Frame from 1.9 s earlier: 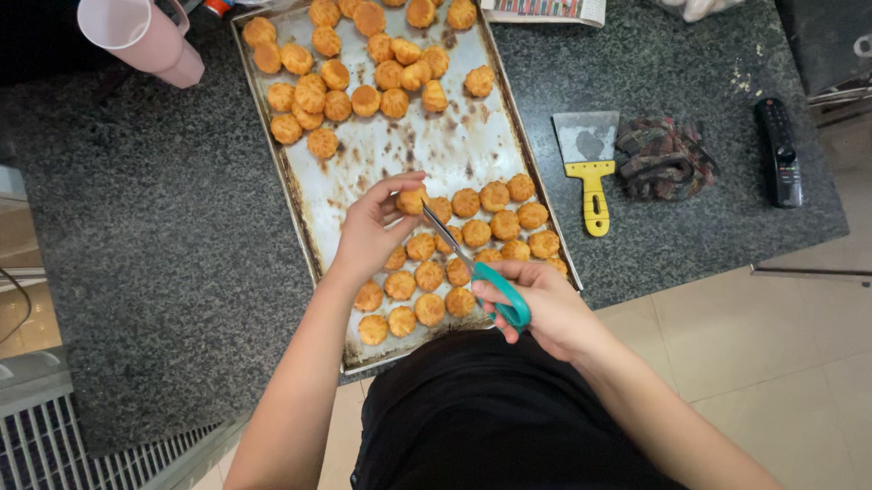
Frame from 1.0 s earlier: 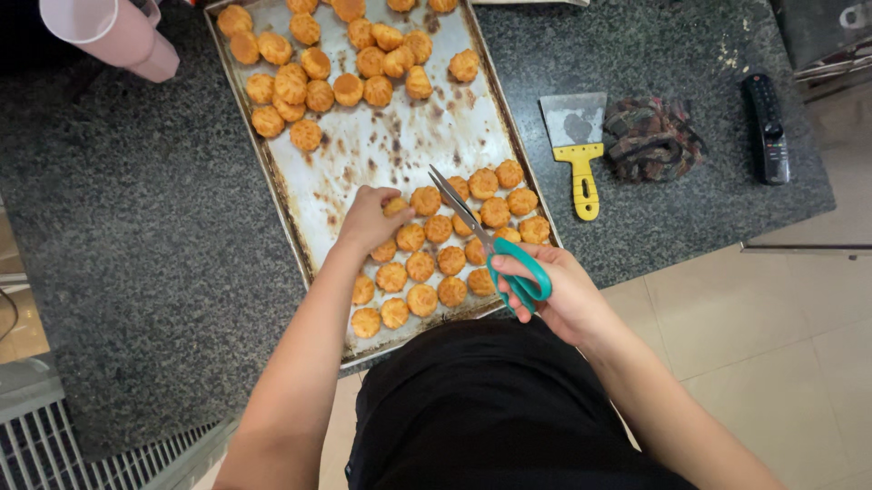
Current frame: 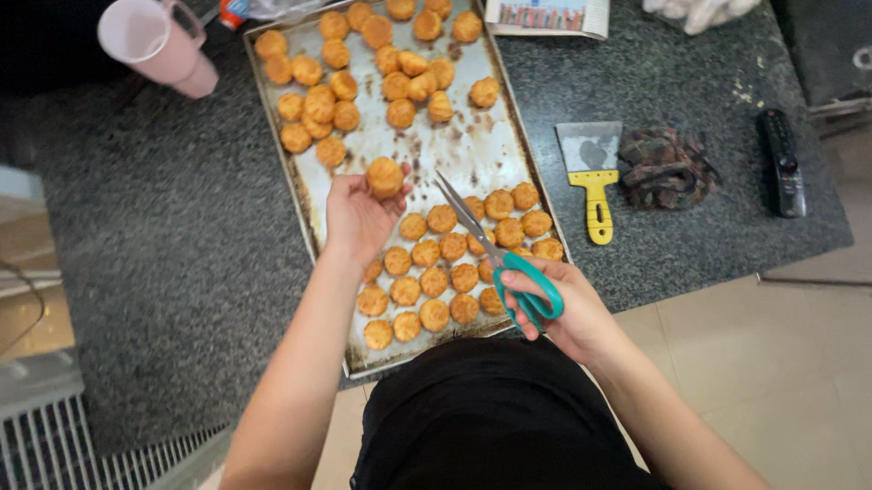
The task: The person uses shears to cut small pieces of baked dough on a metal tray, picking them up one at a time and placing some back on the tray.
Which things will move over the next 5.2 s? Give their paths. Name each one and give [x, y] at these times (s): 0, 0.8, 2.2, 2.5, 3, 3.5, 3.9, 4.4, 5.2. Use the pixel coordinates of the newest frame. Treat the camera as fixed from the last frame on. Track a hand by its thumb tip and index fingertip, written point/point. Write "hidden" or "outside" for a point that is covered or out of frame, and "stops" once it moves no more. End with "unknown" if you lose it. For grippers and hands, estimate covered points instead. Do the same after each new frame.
teal-handled scissors: [497, 257] [475, 288] [478, 292] [479, 288] [479, 280] [484, 280] [490, 286] [503, 282] [478, 265]
golden pastry puff: [384, 177] [389, 206] [387, 208] [396, 211] [403, 208] [404, 223] [397, 225] [366, 227] [376, 232]
left hand: [358, 174]/[388, 166] [363, 188]/[394, 196] [363, 184]/[392, 190] [373, 188]/[402, 192] [377, 183]/[411, 180] [423, 225]/[408, 185] [419, 228]/[404, 191] [383, 234]/[360, 209] [347, 166]/[318, 137]
right hand: [507, 276]/[494, 271] [487, 305]/[473, 298] [490, 313]/[474, 303] [491, 305]/[472, 298] [484, 302]/[476, 295] [494, 299]/[486, 300] [502, 304]/[487, 301] [513, 296]/[499, 292] [487, 284]/[482, 287]

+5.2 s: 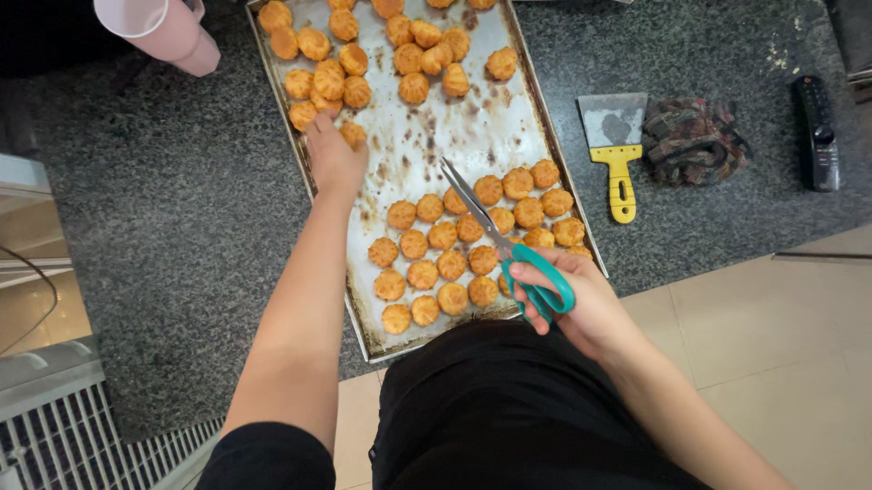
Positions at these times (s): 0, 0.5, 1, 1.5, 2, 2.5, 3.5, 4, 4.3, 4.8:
teal-handled scissors: [507, 249] [490, 257] [502, 261] [501, 258] [493, 254] [487, 258] [487, 265] [486, 267] [491, 264] [497, 261]
golden pastry puff: [352, 135] [391, 179] [419, 177] [421, 179] [415, 189] [403, 184] [397, 187] [415, 196] [391, 193] [362, 213]
left hand: [364, 145]/[333, 114] [380, 167]/[400, 162] [411, 167]/[421, 156] [400, 162]/[416, 152] [392, 155]/[425, 180] [375, 152]/[412, 157] [415, 204]/[403, 160] [420, 212]/[418, 172] [408, 207]/[390, 167] [367, 224]/[355, 192]
right hand: [517, 269]/[511, 272] [501, 273]/[498, 280] [512, 280]/[494, 272] [511, 275]/[499, 274] [508, 267]/[488, 264] [498, 276]/[484, 276] [502, 284]/[488, 280] [492, 283]/[480, 277] [505, 279]/[482, 278] [509, 271]/[491, 274]

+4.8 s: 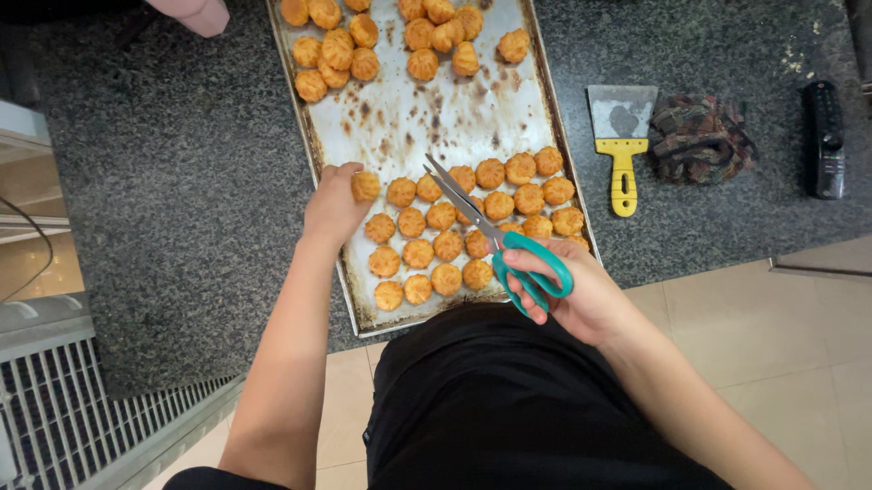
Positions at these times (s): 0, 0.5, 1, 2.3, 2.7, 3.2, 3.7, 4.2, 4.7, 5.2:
teal-handled scissors: [499, 241] [496, 223] [509, 219] [503, 228] [500, 234] [504, 233] [578, 229] [645, 218] [617, 155] [611, 161]
golden pastry puff: [337, 50] [337, 50] [342, 42] [435, 152] [429, 151] [431, 153] [465, 137] [546, 117] [529, 140] [529, 140]
golden pastry puff: [514, 46] [514, 46] [514, 46] [514, 46] [514, 46] [514, 46] [514, 46] [514, 46] [496, 48] [505, 100]
left hand: [370, 200]/[359, 167] [349, 154]/[344, 123] [369, 80]/[338, 39] [410, 135]/[434, 127] [401, 130]/[428, 123] [448, 176]/[433, 124] [468, 155]/[456, 115] [544, 134]/[527, 107] [491, 70]/[490, 27] [504, 81]/[502, 87]
right hand: [511, 252]/[492, 255] [509, 238]/[501, 248] [518, 233]/[503, 234] [520, 242]/[499, 240] [510, 253]/[493, 249] [516, 251]/[506, 254] [592, 249]/[568, 239] [655, 240]/[628, 233] [626, 170]/[602, 170] [623, 182]/[596, 177]

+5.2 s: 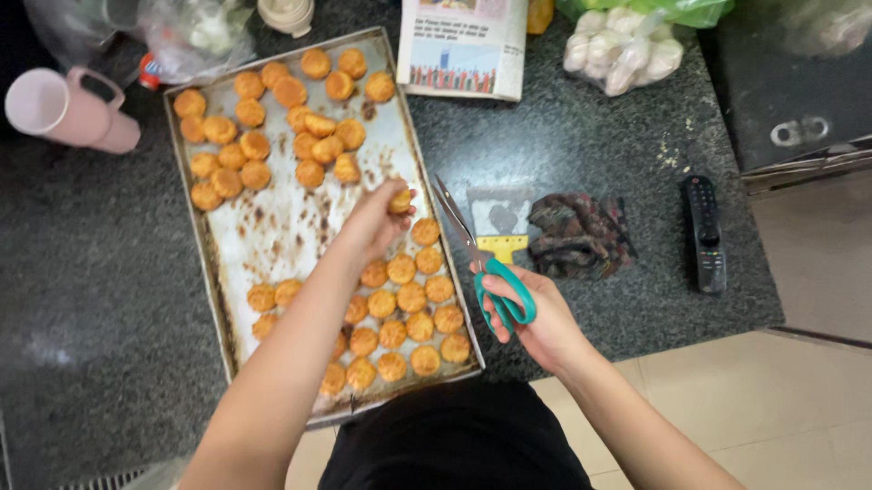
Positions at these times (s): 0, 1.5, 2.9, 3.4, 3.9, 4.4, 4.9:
teal-handled scissors: [481, 259] [387, 355] [483, 287] [472, 289] [440, 301] [400, 335] [391, 344]
golden pastry puff: [399, 200] [320, 268] [400, 233] stops
golden pastry puff: [346, 169] [346, 169] [346, 169] [346, 167] [324, 240] [286, 274] [281, 272]
left hand: [402, 181]/[407, 184] [305, 235]/[341, 229] [419, 237]/[401, 217] [367, 166]/[340, 153] [313, 225]/[344, 215] [286, 241]/[318, 240] [286, 228]/[315, 234]
right hand: [488, 280]/[474, 272] [387, 383]/[386, 359] [488, 304]/[476, 294] [474, 309]/[464, 298] [444, 321]/[435, 312] [409, 357]/[401, 348] [399, 363]/[399, 362]

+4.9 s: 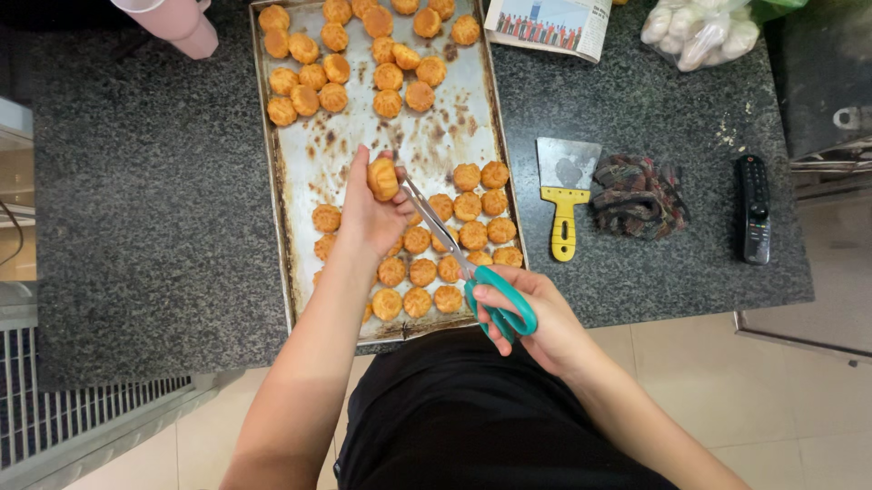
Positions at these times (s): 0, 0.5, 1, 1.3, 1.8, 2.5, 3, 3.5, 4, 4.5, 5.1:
teal-handled scissors: [470, 271] [468, 273] [473, 269] [470, 268] [483, 261] [523, 245] [523, 233] [520, 230] [494, 241] [475, 262] [477, 259]
golden pastry puff: [383, 178] [389, 180] [406, 182] [407, 183] [410, 185] [427, 162] [439, 176] stops
golden pastry puff: [420, 97] [420, 97] [420, 97] [420, 97] [420, 97] [420, 97] [420, 97] [421, 94] [408, 151] [403, 167] [418, 177]
left hand: [362, 148]/[387, 159] [374, 153]/[391, 153] [392, 157]/[410, 154] [390, 153]/[410, 147] [424, 204]/[415, 162] [430, 181]/[428, 150] [444, 184]/[435, 162] [423, 114]/[414, 84] [382, 135]/[414, 142] [384, 137]/[411, 156] [400, 147]/[427, 161]
right hand: [480, 288]/[472, 290] [478, 290]/[470, 292] [483, 285]/[465, 278] [476, 290]/[467, 284] [491, 279]/[476, 272] [535, 262]/[516, 256] [532, 250]/[515, 248] [527, 246]/[514, 246] [505, 259]/[488, 254] [485, 280]/[470, 275] [486, 277]/[476, 276]

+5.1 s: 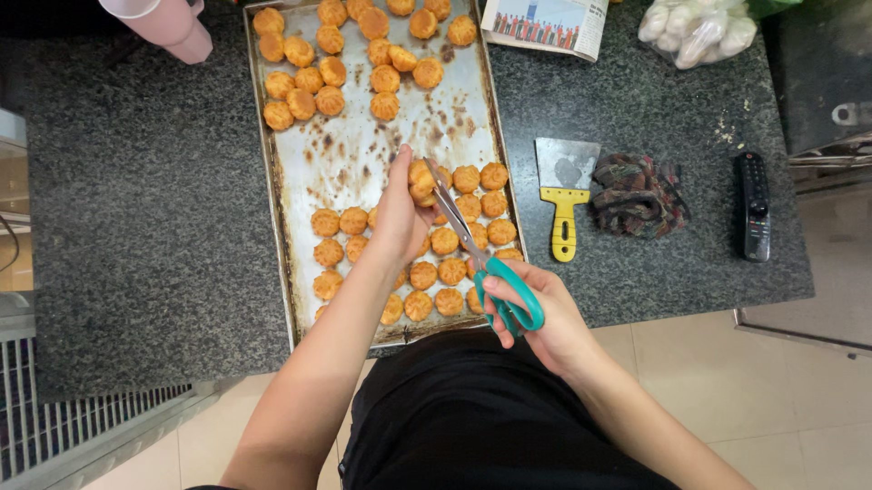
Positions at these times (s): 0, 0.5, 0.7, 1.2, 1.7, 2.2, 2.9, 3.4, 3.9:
teal-handled scissors: [482, 261] [484, 263] [485, 262] [501, 250] [504, 241] [504, 232] [480, 248] [485, 257] [487, 259]
golden pastry puff: [422, 181] [431, 178] [421, 183] [403, 175] [410, 186] [423, 182] hidden hidden hidden
golden pastry puff: [384, 106] [384, 106] [384, 106] [384, 106] [384, 106] [397, 108] [416, 177] [412, 163] [428, 174]
left hand: [402, 150]/[429, 163] [422, 174]/[426, 145] [437, 207]/[428, 156] [415, 198]/[404, 157] [419, 207]/[404, 174] [406, 123]/[391, 88] [402, 157]/[422, 162] [396, 142]/[419, 142] [409, 151]/[437, 154]
right hand: [491, 280]/[481, 279] [486, 283]/[478, 272] [492, 282]/[482, 279] [511, 267]/[493, 256] [512, 260]/[495, 252] [510, 247]/[495, 245] [491, 267]/[476, 262] [493, 278]/[486, 278] [489, 279]/[482, 272]

